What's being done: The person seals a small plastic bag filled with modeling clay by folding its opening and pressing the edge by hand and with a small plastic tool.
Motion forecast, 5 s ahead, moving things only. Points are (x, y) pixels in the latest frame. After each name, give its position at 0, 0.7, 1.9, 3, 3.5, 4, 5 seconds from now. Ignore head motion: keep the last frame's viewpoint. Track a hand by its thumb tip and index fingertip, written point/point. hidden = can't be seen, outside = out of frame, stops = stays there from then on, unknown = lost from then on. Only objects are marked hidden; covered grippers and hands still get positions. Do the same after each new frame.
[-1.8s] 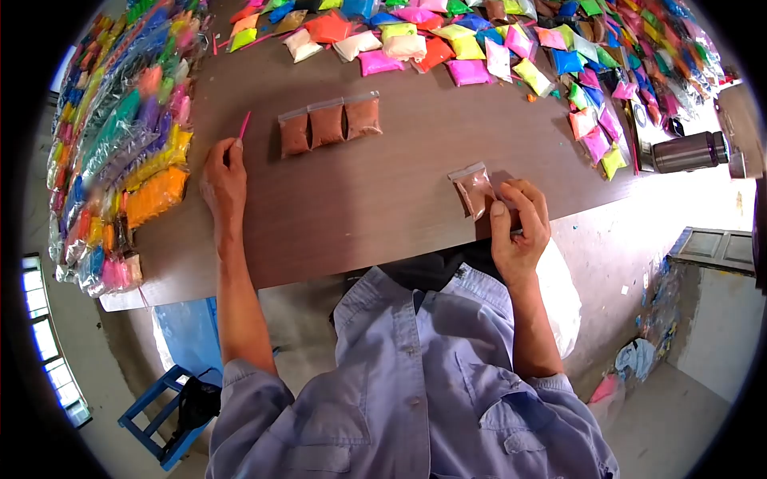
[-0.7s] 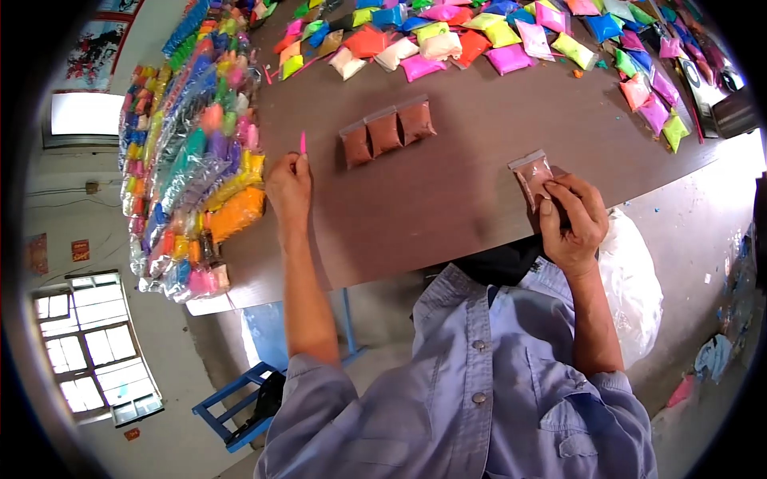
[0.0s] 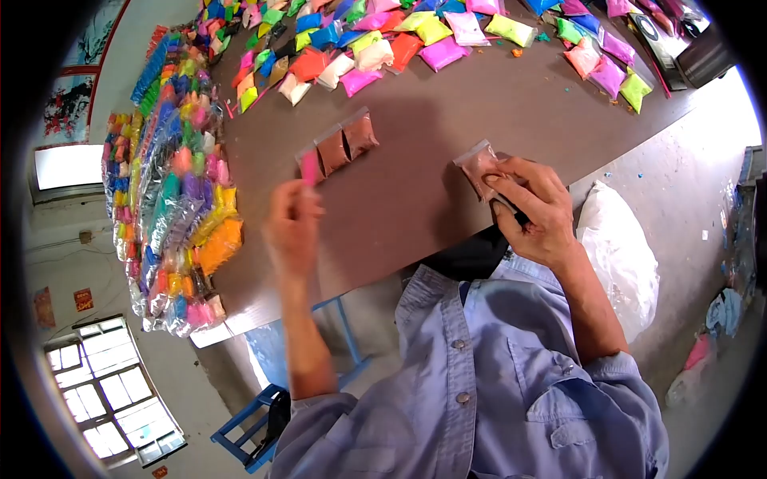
pink plastic clay tool: (309, 174) (465, 149) (464, 148) (497, 162) (491, 154) (511, 157) (499, 192)
small bag of brown clay: (481, 169) (486, 166) (484, 166) (501, 173) (511, 181) (511, 179) (505, 177)
left hand: (306, 190)/(306, 186) (455, 155)/(447, 160) (455, 154)/(445, 160) (487, 171)/(479, 176) (480, 158)/(470, 163) (499, 156)/(491, 157) (489, 201)/(477, 206)
right hand: (506, 198)/(496, 185) (501, 197)/(497, 183) (500, 192)/(491, 183) (522, 186)/(525, 174) (521, 189)/(523, 181) stops

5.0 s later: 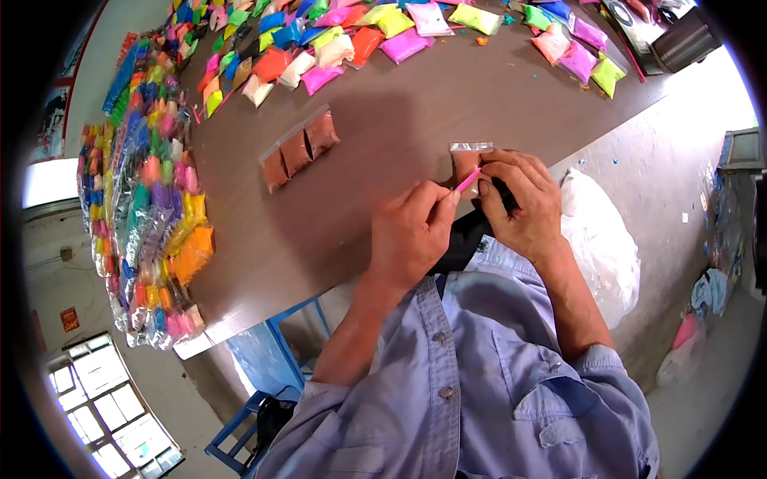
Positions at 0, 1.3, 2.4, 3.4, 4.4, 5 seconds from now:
pink plastic clay tool: (465, 183) (465, 156) (248, 184) (224, 183) stops
small bag of brown clay: (470, 168) (476, 169) (471, 171) hidden (317, 130) (319, 132)
left hand: (454, 193)/(442, 200) (452, 160)/(442, 166) (246, 198)/(251, 207) (223, 193)/(227, 198) stops
right hand: (489, 180)/(490, 170) (484, 183)/(484, 176) (466, 202)/(460, 180) (266, 188)/(252, 176) (310, 156)/(298, 140) (527, 8)/outside

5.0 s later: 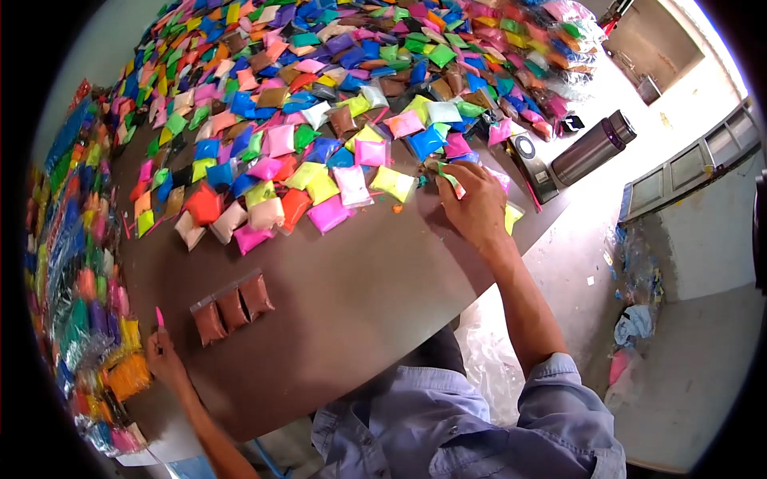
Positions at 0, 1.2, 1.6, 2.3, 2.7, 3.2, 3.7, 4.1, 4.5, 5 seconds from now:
pink plastic clay tool: (161, 321) (160, 322) (161, 320) (177, 341) stops
small bag of brown clay: hidden (415, 135) (347, 276) (326, 342) (316, 335) (321, 346) (323, 345) (321, 341) (333, 333) (336, 332)
left hand: (159, 328)/(165, 337) (159, 328)/(164, 337) (160, 327)/(162, 332) (280, 355)/(288, 351) (311, 343)/(310, 338) (317, 349)/(319, 341) (326, 346)/(326, 346) (319, 343)/(321, 337) (331, 345)/(328, 360) (332, 342)/(326, 356)
right hand: (443, 179)/(445, 168) (436, 123)/(426, 119) (367, 260)/(354, 260) (339, 343)/(325, 334) (334, 353)/(326, 328) (333, 348)/(330, 340) (339, 342)/(335, 338) (335, 337)/(334, 329) (341, 329)/(342, 323) (340, 328)/(339, 317)

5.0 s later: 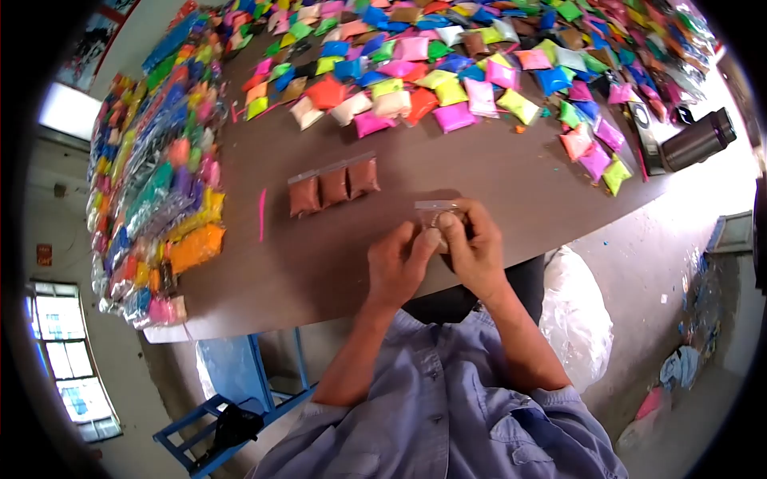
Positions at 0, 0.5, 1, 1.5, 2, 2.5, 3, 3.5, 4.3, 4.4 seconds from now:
small bag of brown clay: (437, 222) (431, 223) (426, 230) (424, 235) (426, 222) (415, 187) (465, 94) (464, 99) (467, 173) (459, 195)
left hand: (430, 231)/(418, 247) (427, 231)/(414, 247) (418, 227)/(411, 240) (413, 227)/(415, 228) (416, 226)/(413, 233) (425, 200)/(420, 214) (470, 112)/(458, 127) (469, 112)/(461, 124) (459, 171)/(461, 186) (451, 190)/(450, 207)
right hand: (444, 216)/(445, 208) (438, 217)/(437, 212) (433, 223)/(434, 220) (431, 227)/(431, 224) (436, 213)/(431, 212) (424, 179)/(425, 176) (472, 78)/(465, 90) (474, 87)/(465, 97) (474, 164)/(467, 173) (464, 186)/(464, 199)

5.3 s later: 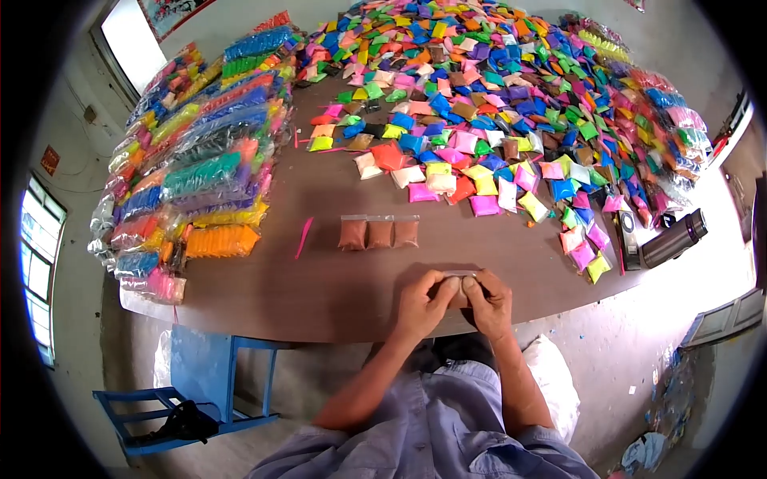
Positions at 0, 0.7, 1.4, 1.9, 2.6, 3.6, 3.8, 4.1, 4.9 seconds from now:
small bag of brown clay: (459, 287) (463, 278) (462, 272) (467, 273) (459, 276) (459, 283) (456, 284) (457, 285) (467, 271)
right hand: (468, 281)/(465, 283) (470, 277)/(464, 274) (472, 278)/(471, 267) (473, 281)/(474, 264) (472, 282)/(470, 269) (468, 288)/(462, 273) (466, 287)/(461, 274) (467, 284)/(461, 273) (470, 279)/(467, 268)

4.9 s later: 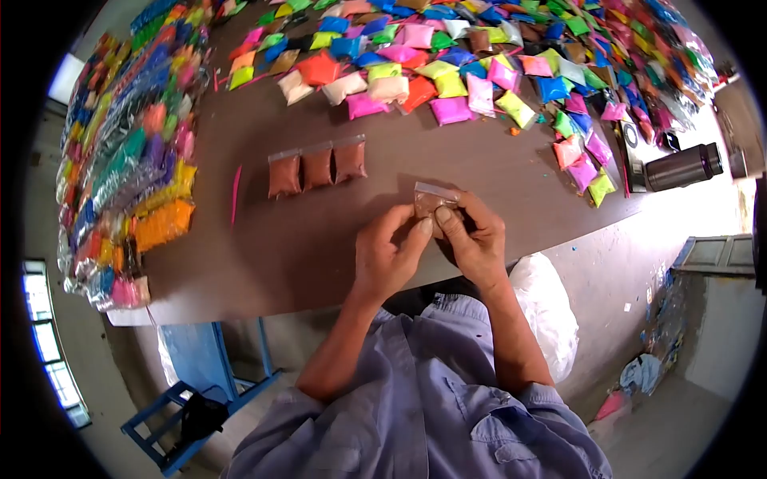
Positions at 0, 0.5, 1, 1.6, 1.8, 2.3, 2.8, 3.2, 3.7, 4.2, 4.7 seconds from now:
left hand: (422, 220)/(420, 211) (429, 224)/(418, 210) (413, 222)/(409, 221) (415, 218)/(411, 214) (415, 215)/(411, 220) (404, 214)/(404, 213) (417, 217)/(411, 217) (423, 218)/(412, 217) (422, 223)/(416, 210) (425, 223)/(421, 210) (421, 221)/(420, 215)
right hand: (441, 213)/(435, 198) (442, 210)/(440, 193) (456, 207)/(450, 205) (458, 210)/(452, 212) (451, 211)/(448, 217) (437, 216)/(432, 211) (434, 214)/(429, 202) (438, 209)/(437, 193) (440, 208)/(440, 194) (437, 215)/(439, 191) (437, 215)/(437, 193)

